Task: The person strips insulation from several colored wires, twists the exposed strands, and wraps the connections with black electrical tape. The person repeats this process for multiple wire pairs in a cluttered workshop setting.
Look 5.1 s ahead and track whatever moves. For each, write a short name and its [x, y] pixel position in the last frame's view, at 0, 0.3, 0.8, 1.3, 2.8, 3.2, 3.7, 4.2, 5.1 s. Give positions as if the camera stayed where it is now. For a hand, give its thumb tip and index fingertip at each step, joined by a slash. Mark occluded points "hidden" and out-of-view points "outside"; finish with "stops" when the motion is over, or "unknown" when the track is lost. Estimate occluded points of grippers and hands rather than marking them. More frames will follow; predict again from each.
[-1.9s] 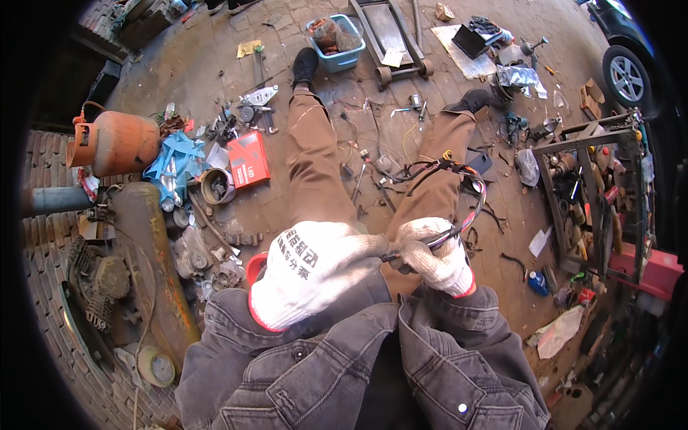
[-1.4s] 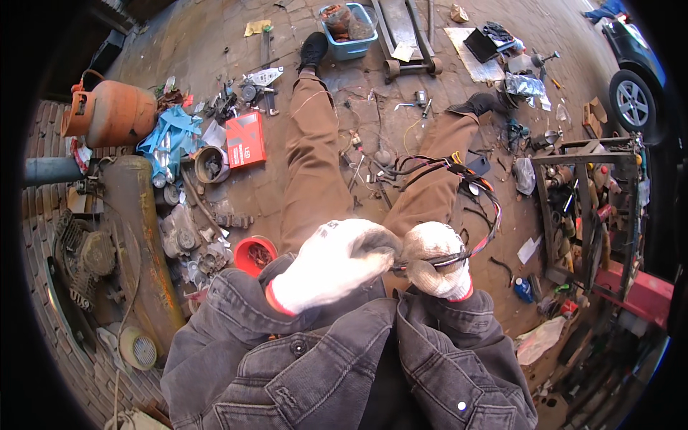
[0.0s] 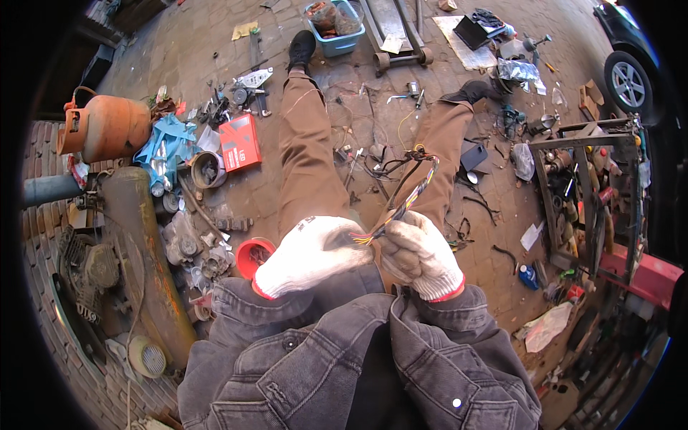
multicolored wiring harness with black sleeving: [414, 188] [369, 184] [365, 176] [377, 181] [377, 206] [378, 211] [392, 198] [398, 199] [374, 189]
left hand: [366, 257]/[363, 244] [335, 248]/[335, 236] [342, 226]/[355, 224] [365, 240]/[371, 233] [360, 243]/[359, 223] [359, 232]/[360, 213] [347, 232]/[358, 213] [353, 247]/[365, 228] [364, 218]/[362, 210]
right hand: [389, 235]/[388, 246] [560, 189]/[546, 209] [411, 213]/[411, 202] [394, 220]/[390, 201] [373, 221]/[372, 220] [386, 214]/[375, 207] [383, 225]/[378, 200] [381, 239]/[371, 209] [363, 251]/[373, 215]

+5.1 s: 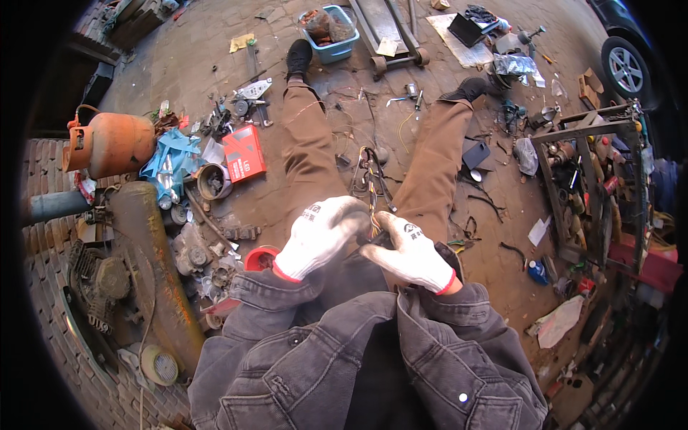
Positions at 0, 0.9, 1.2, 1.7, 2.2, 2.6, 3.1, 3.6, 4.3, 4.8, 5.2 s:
multicolored wiring harness with black sleeving: [373, 193] [439, 177] [420, 182] [368, 186] [364, 182] [365, 185] [353, 186] [358, 178] [361, 161] [384, 155] [381, 200]
left hand: [364, 222]/[362, 214] [311, 266]/[303, 260] [371, 224]/[383, 206] [365, 197]/[386, 194] [372, 210]/[392, 206] [382, 233]/[393, 203] [364, 208]/[377, 184] [376, 192]/[387, 168] [385, 209]/[388, 185] [374, 207]/[381, 192] [385, 191]/[369, 169]
right hand: [365, 254]/[374, 219] [547, 265]/[512, 244] [459, 276]/[427, 242] [393, 254]/[393, 237] [383, 258]/[379, 248] [386, 255]/[388, 234] [386, 262]/[380, 259] [369, 255]/[355, 246] [384, 227]/[376, 215] [425, 211]/[399, 210] [392, 227]/[386, 221]

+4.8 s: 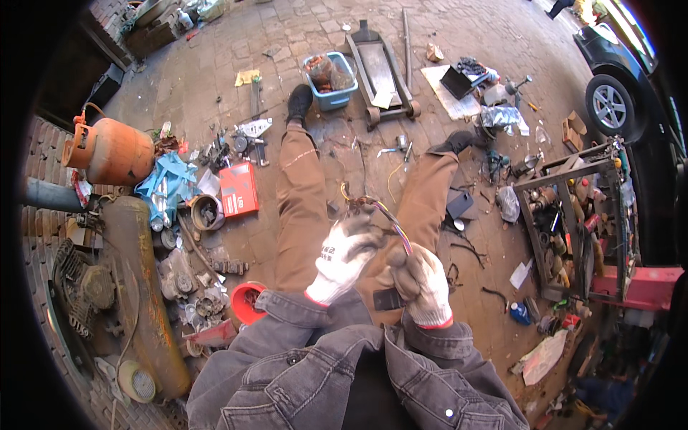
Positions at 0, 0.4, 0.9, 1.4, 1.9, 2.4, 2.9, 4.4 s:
multicolored wiring harness with black sleeving: [376, 206] [372, 247] [373, 233] [423, 183] [399, 224] [383, 250] [394, 220] [404, 225]
left hand: [363, 253]/[371, 239] [376, 239]/[362, 219] [347, 221]/[357, 217] [353, 269]/[365, 257] [372, 223]/[377, 199] [376, 254]/[385, 241] [374, 266]/[383, 263] [360, 222]/[368, 208]
right hand: [411, 257]/[388, 256] [380, 271]/[375, 265] [384, 261]/[381, 247] [463, 228]/[446, 225] [430, 267]/[417, 262] [395, 277]/[393, 264] [412, 240]/[406, 239] [432, 237]/[423, 238]

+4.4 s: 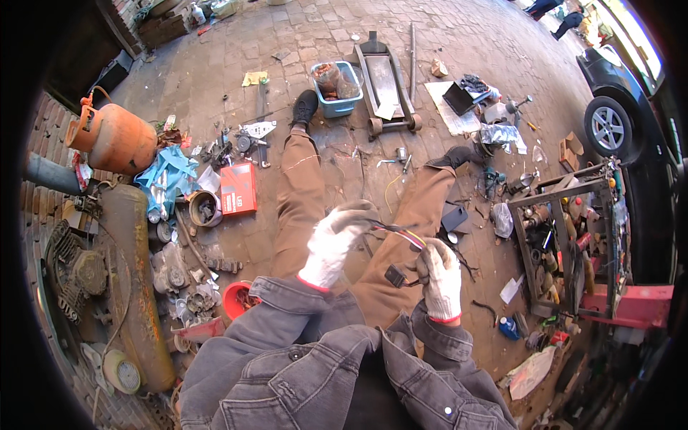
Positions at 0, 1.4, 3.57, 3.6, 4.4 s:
multicolored wiring harness with black sleeving: [402, 232] [418, 214] [379, 230] [379, 230] [381, 236]
left hand: [360, 226]/[368, 214] [247, 249]/[222, 223] [375, 262]/[374, 253] stops
right hand: [428, 245]/[419, 246] [463, 237]/[445, 232] [396, 250]/[399, 235] [397, 250]/[399, 236] [393, 263]/[396, 255]

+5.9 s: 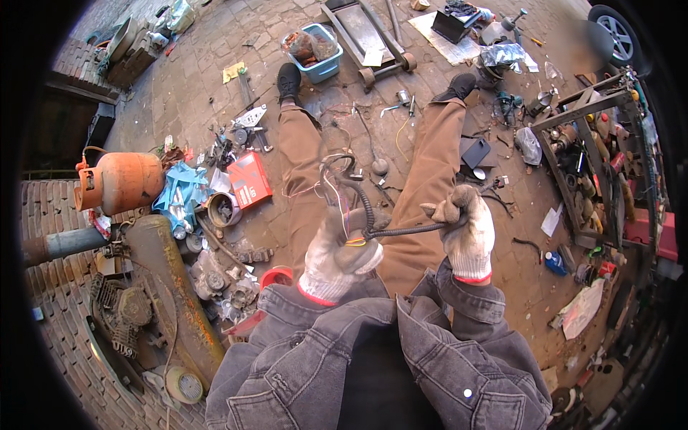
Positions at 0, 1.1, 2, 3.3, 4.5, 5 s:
multicolored wiring harness with black sleeving: [363, 213] [361, 200] [355, 199] [360, 203] [347, 207] [369, 216]
left hand: [336, 215]/[371, 221] [371, 255]/[374, 243] [366, 247]/[366, 223] [359, 239]/[359, 216] [339, 233]/[348, 227] [354, 203]/[361, 197]
right hand: [475, 190]/[456, 200] [369, 187]/[372, 181] [378, 238]/[385, 223] [374, 227]/[377, 210] [362, 223]/[347, 195] [381, 241]/[378, 227]

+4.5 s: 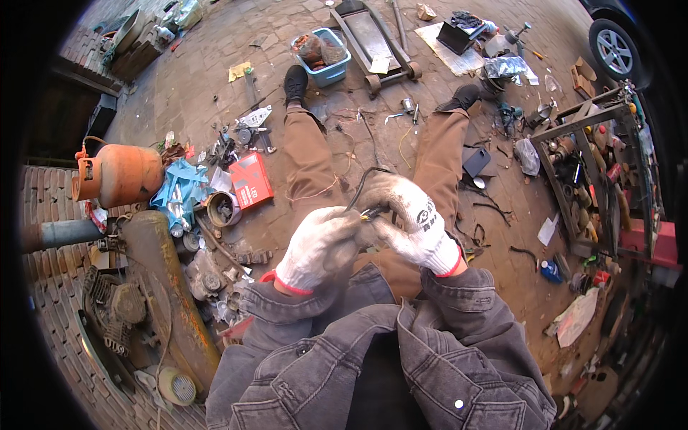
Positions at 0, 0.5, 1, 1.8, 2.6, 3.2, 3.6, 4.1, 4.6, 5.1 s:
multicolored wiring harness with black sleeving: [363, 206] [382, 217] [382, 207] [396, 227] [399, 241] [385, 240] [391, 246] [391, 246] stops
left hand: [354, 232]/[362, 227] [369, 202]/[374, 197] [366, 214]/[372, 198] [388, 243]/[391, 208] [386, 246]/[390, 218] [373, 261]/[376, 246] [371, 273]/[382, 251] [372, 269]/[384, 249] [374, 258]/[385, 244] [368, 241]/[372, 209]
right hand: [377, 222]/[365, 194] [392, 241]/[389, 228] [399, 217]/[397, 201] [412, 223]/[397, 241] [427, 233]/[437, 264] [397, 255]/[391, 242] [406, 254]/[386, 253] [405, 255]/[387, 255] [400, 255]/[390, 246] [403, 265]/[408, 235]

